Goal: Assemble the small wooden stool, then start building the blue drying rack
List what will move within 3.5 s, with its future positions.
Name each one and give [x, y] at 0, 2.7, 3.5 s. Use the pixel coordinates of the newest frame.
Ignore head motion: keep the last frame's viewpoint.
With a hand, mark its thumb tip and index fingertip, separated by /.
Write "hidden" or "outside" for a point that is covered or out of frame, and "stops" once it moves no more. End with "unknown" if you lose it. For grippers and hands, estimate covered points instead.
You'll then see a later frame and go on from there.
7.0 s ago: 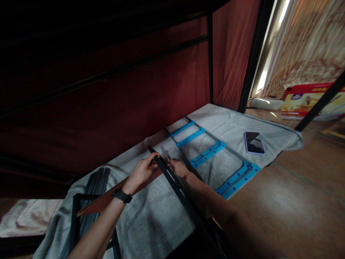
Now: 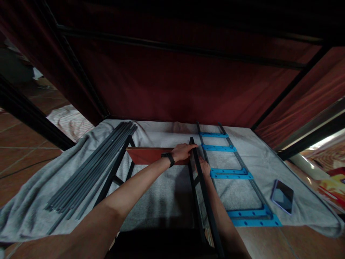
left hand: [189, 155]/[197, 147] [116, 141]/[118, 150] [122, 146]/[122, 153]

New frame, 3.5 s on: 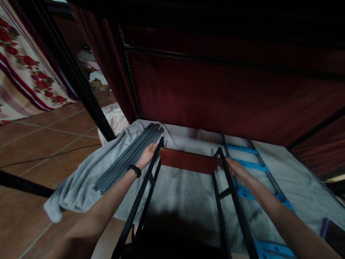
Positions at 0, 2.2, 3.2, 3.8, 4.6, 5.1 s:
small wooden stool with black metal frame: [186, 194] [185, 198] [202, 159] [205, 153] [202, 159] [201, 174]
left hand: [159, 144]/[157, 151] [158, 145]/[159, 151] [161, 99]/[161, 109] [153, 134]/[160, 131] [143, 147]/[154, 139] [127, 170]/[142, 156]
right hand: [224, 158]/[227, 165] [225, 158]/[224, 163] [267, 117]/[264, 119] [292, 148]/[273, 149] [292, 163]/[277, 161] [335, 195]/[307, 198]

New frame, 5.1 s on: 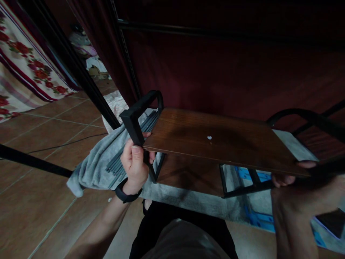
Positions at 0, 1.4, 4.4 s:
small wooden stool with black metal frame: [205, 153] [204, 155] [198, 152]
left hand: [134, 148]/[148, 137] [140, 152]/[138, 138] [133, 127]/[140, 118]
right hand: [335, 169]/[307, 172] [308, 174]/[282, 158] [267, 122]/[261, 128]

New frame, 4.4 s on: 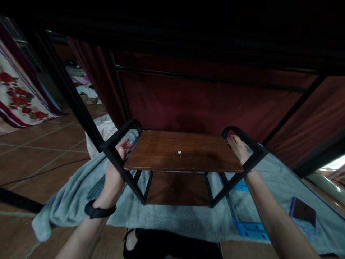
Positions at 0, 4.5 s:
left hand: [126, 147]/[131, 140] [142, 131]/[140, 134]

